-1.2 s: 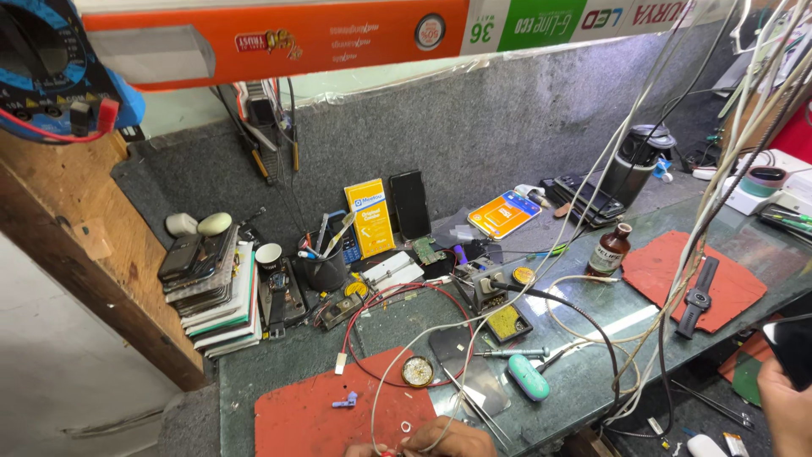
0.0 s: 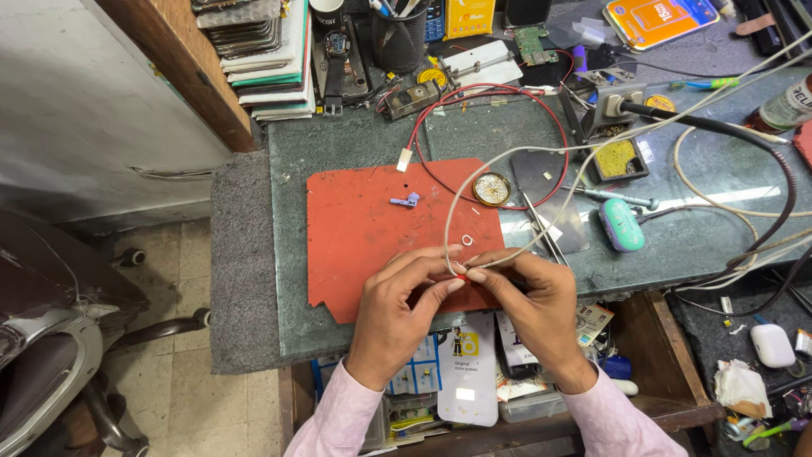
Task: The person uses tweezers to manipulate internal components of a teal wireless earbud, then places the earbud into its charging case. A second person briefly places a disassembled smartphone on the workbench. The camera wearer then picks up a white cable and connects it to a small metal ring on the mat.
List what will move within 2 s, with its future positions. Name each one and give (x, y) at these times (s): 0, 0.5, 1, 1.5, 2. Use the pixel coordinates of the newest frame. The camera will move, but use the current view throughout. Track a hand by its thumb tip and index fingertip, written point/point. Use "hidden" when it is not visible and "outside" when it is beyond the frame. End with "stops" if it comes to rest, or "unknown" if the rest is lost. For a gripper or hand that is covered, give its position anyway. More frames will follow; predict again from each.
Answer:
white cable lead: (483, 169) (483, 169) (506, 179) (502, 186) (503, 189)
white cable lead: (563, 207) (540, 188) (552, 184) (527, 195) (522, 194)
left hand: (452, 280)/(455, 268) (448, 284)/(449, 265) (434, 263)/(436, 253) (442, 257)/(438, 249) (442, 261)/(436, 254)
right hand: (481, 273)/(474, 265) (470, 287)/(466, 252) (479, 269)/(476, 254) (468, 265)/(471, 264) (465, 266)/(466, 260)

